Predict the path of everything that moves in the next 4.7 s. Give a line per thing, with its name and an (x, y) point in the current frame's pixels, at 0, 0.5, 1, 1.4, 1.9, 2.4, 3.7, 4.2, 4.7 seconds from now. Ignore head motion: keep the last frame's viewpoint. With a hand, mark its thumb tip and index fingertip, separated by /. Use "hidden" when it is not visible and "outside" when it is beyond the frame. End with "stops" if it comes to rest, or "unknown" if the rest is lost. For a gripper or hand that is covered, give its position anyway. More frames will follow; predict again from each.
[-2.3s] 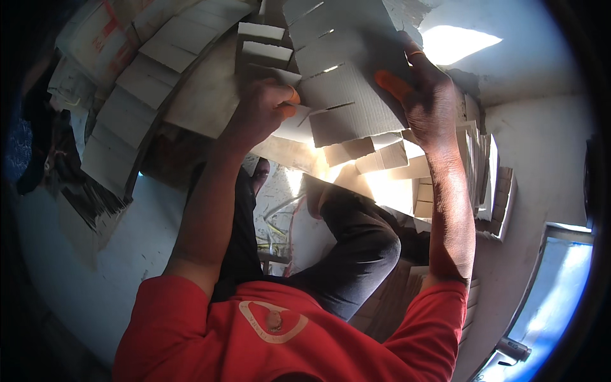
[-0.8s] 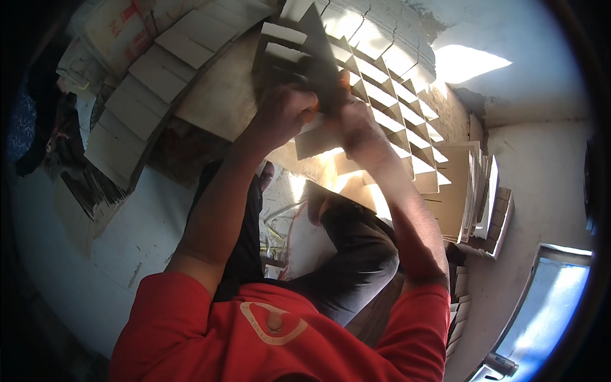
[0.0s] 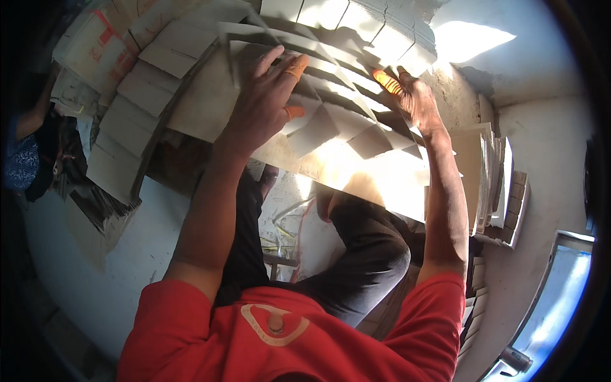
cardboard divider grid: (329, 95) (318, 151) (165, 47) (178, 66) (221, 46) (221, 46) hidden hidden hidden
short slotted cardboard sheet: (463, 172) (463, 172) (463, 172) (463, 172) (470, 178) (489, 111) (476, 93) (469, 97) (470, 99)
long slotted cardboard strip: hidden hidden hidden hidden hidden (358, 42) (346, 40) (341, 54) (342, 60)
left hand: (300, 104)/(310, 59) (280, 111)/(296, 91) (146, 89)/(147, 67) (154, 106)/(153, 88) (232, 92)/(234, 76) (362, 44)/(373, 28) (376, 42)/(380, 41) (376, 62)/(372, 61) (382, 75)/(382, 75)
right hand: (379, 89)/(398, 88) (339, 133)/(349, 127) (465, 186)/(476, 172) (469, 195)/(482, 194) (476, 194)/(485, 198) (479, 139)/(494, 132) (470, 123)/(485, 110) (465, 117)/(484, 107) (464, 123)/(484, 107)

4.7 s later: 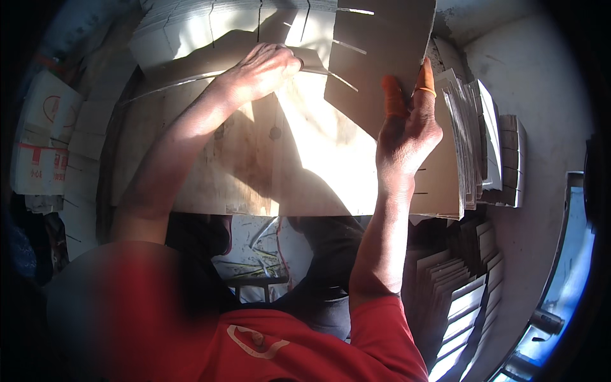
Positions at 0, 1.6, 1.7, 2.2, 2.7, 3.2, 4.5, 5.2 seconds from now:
short slotted cardboard sheet: (382, 57) (356, 24) (359, 24) (354, 28) (351, 29) (352, 26) (350, 33) (349, 39)
long slotted cardboard strip: (229, 74) (271, 123) (272, 123) (270, 131) (270, 137) (268, 138) (274, 148) (271, 152)
long slotted cardboard strip: hidden (231, 42) (231, 41) (220, 59) (232, 70) (260, 98) (265, 108) (264, 111)
long slotted cardboard strip: hidden hidden hidden hidden hidden (239, 47) (226, 49) (225, 59)
left hand: (283, 68)/(284, 68) (269, 19)/(276, 8) (270, 19)/(277, 10) (282, 45)/(285, 41) (304, 78)/(312, 71) (278, 25)/(274, 2) (278, 29)/(287, 23) (284, 43)/(298, 36)
right hand: (397, 92)/(418, 58) (367, 90)/(387, 57) (367, 90)/(388, 57) (369, 92)/(390, 57) (357, 91)/(379, 59) (355, 94)/(369, 70) (356, 95)/(375, 68) (356, 100)/(375, 73)

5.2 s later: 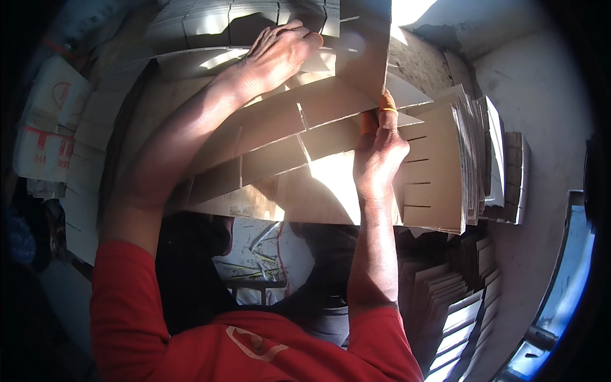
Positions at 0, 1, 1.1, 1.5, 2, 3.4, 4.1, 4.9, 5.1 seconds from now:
short slotted cardboard sheet: (363, 50) (358, 52) (353, 48) (356, 49) (357, 49) (355, 57) (353, 99) (371, 129) (376, 149)
long slotted cardboard strip: (279, 158) (279, 158) (277, 159) (280, 162) (278, 167) (275, 168) (259, 171) (281, 181) (281, 197)
long slotted cardboard strip: (275, 117) (275, 123) (270, 124) (272, 128) (270, 132) (270, 131) (260, 144) (282, 142) (285, 159)
long slotted cardboard strip: (239, 61) (281, 67) (271, 80) (274, 93) (271, 94) (272, 98) (261, 112) (282, 103) (284, 120)
long slotted cardboard strip: hidden hidden (252, 50) (245, 41) (247, 44) (260, 51) (262, 85) (279, 70) (277, 83)
left hand: (298, 49)/(312, 44) (314, 39)/(302, 16) (294, 27)/outside (283, 20)/(292, 10) (283, 23)/(286, 21) (294, 30)/(302, 26) (306, 74)/(294, 52) (210, 94)/(226, 66) (247, 162)/(240, 122)
right hand: (366, 111)/(386, 86) (365, 117)/(375, 93) (363, 117)/(372, 93) (365, 118)/(376, 92) (364, 120)/(379, 93) (363, 121)/(381, 93) (376, 145)/(375, 138) (447, 187)/(467, 179) (451, 187)/(467, 182)

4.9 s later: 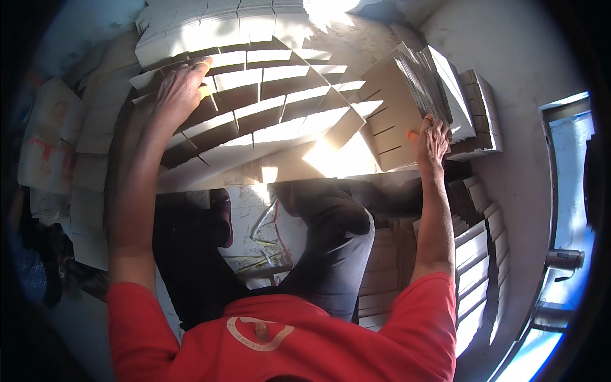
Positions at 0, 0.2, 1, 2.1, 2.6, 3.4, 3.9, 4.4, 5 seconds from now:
short slotted cardboard sheet: (327, 88) (326, 90) (328, 94) hidden hidden (328, 134) (318, 79) (331, 90) (331, 91)
long slotted cardboard strip: (258, 113) (260, 113) (244, 111) (235, 106) (235, 102) (233, 102) (239, 111) (257, 106) (255, 107)
long slotted cardboard strip: (253, 82) (254, 84) (235, 85) (215, 84) (216, 82) (214, 81) (222, 90) (247, 82) (244, 84)
long slotted cardboard strip: (246, 60) (246, 63) (229, 64) (205, 64) (205, 63) (205, 63) (210, 72) (239, 64) (237, 65)
short slotted cardboard sheet: (391, 115) (396, 117) (379, 60) (308, 71) (305, 70) (287, 86) (275, 94) (286, 97) (289, 96)
short slotted cardboard sheet: hidden hidden (379, 146) (379, 146) (379, 146) (379, 146) (379, 146) (379, 146) (392, 110)
left hand: (196, 85)/(207, 62) (231, 119)/(223, 92) (243, 139)/(239, 136) (248, 139)/(240, 137) (249, 138)/(246, 130) (252, 133)/(250, 126) (249, 138)/(249, 124) (231, 144)/(223, 119) (227, 145)/(218, 123)
right hand: (414, 131)/(430, 119) (418, 131)/(431, 122) (435, 78)/(443, 66) (351, 79)/(358, 48) (347, 72)/(355, 41) (311, 94)/(308, 56) (315, 121)/(302, 95) (414, 129)/(430, 117) (426, 107)/(434, 118)

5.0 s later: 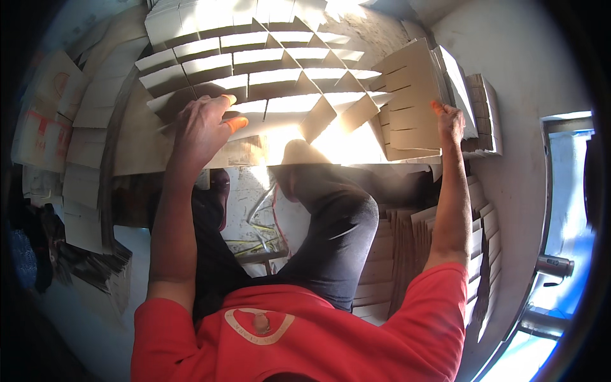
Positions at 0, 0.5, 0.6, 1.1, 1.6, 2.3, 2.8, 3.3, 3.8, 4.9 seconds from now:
long slotted cardboard strip: (272, 115) (252, 120) (253, 119) (243, 120) (244, 120) (257, 115) (252, 118) (219, 127) (214, 130) (212, 130)
long slotted cardboard strip: (267, 84) (238, 90) (237, 87) (216, 89) (212, 90) (245, 87) (242, 88) (198, 97) (179, 97) (184, 98)
long slotted cardboard strip: (258, 60) (226, 65) (223, 64) (201, 68) (196, 69) (233, 65) (232, 65) (181, 76) (162, 83) (162, 84)
long slotted cardboard strip: (250, 41) (213, 47) (210, 46) (187, 52) (184, 53) (223, 46) (223, 46) (168, 61) (150, 69) (148, 71)
short slotted cardboard sheet: (302, 76) (300, 89) hidden hidden hidden (302, 77) (303, 78) hidden hidden hidden
short slotted cardboard sheet: (411, 97) (308, 37) (281, 47) (252, 57) (247, 69) (255, 86) (254, 84) hidden hidden hidden
short slotted cardboard sheet: hidden (383, 134) (383, 134) (383, 134) (383, 134) (383, 134) (408, 81) (145, 81) (121, 96) (118, 100)
left hand: (235, 121)/(227, 98) (223, 123)/(221, 109) (226, 120)/(225, 111) (227, 116)/(223, 119) (231, 115)/(228, 115) (236, 119)/(229, 98) (221, 122)/(214, 100) (197, 135)/(188, 126) (200, 129)/(195, 125) (199, 125)/(202, 123)
right hand: (432, 101)/(438, 112) (426, 35)/(430, 22) (385, 32)/(387, 7) (310, 33)/outside (273, 53)/(262, 32) (406, 92)/(416, 80) (436, 98)/(451, 98) (310, 51)/outside (252, 54)/(253, 3) (231, 70)/(216, 28)

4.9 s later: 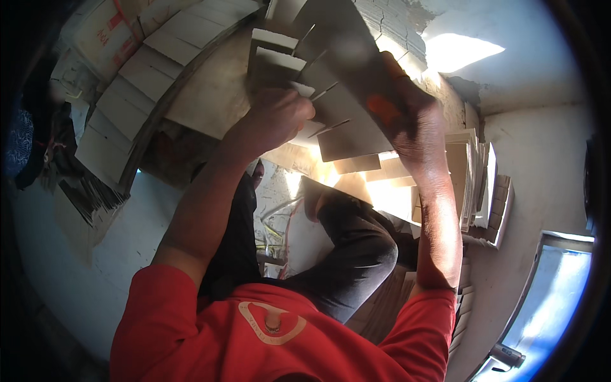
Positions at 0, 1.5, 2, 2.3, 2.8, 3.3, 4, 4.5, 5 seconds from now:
long slotted cardboard strip: (307, 134) (339, 133) (345, 120) (334, 138) (195, 14) (196, 41) (194, 42) hidden hidden
long slotted cardboard strip: (296, 89) (334, 102) hidden hidden hidden hidden hidden hidden hidden
long slotted cardboard strip: (282, 63) (328, 74) hidden hidden hidden hidden hidden hidden hidden
long slotted cardboard strip: (275, 41) (320, 51) hidden hidden hidden hidden hidden hidden hidden
short slotted cardboard sheet: (344, 81) (266, 75) hidden hidden hidden hidden hidden hidden hidden
short slotted cardboard sheet: hidden (449, 184) (449, 184) (449, 184) (449, 184) (449, 184) (490, 152) (450, 99) (448, 92)
left hand: (297, 122)/(301, 121) (309, 116)/(317, 94) (306, 104)/(324, 80) (301, 109)/(306, 102) (150, 72)/(154, 49) (191, 84)/(185, 69) (293, 65)/(294, 44) (369, 43)/(379, 31) (379, 44)/(384, 44)
right hand: (374, 102)/(382, 60) (394, 80)/(416, 72) (356, 133)/(372, 123) (359, 139)/(368, 135) (449, 198)/(461, 186) (449, 204)/(463, 202) (494, 174)/(499, 178) (455, 131)/(471, 122) (452, 122)/(469, 114)

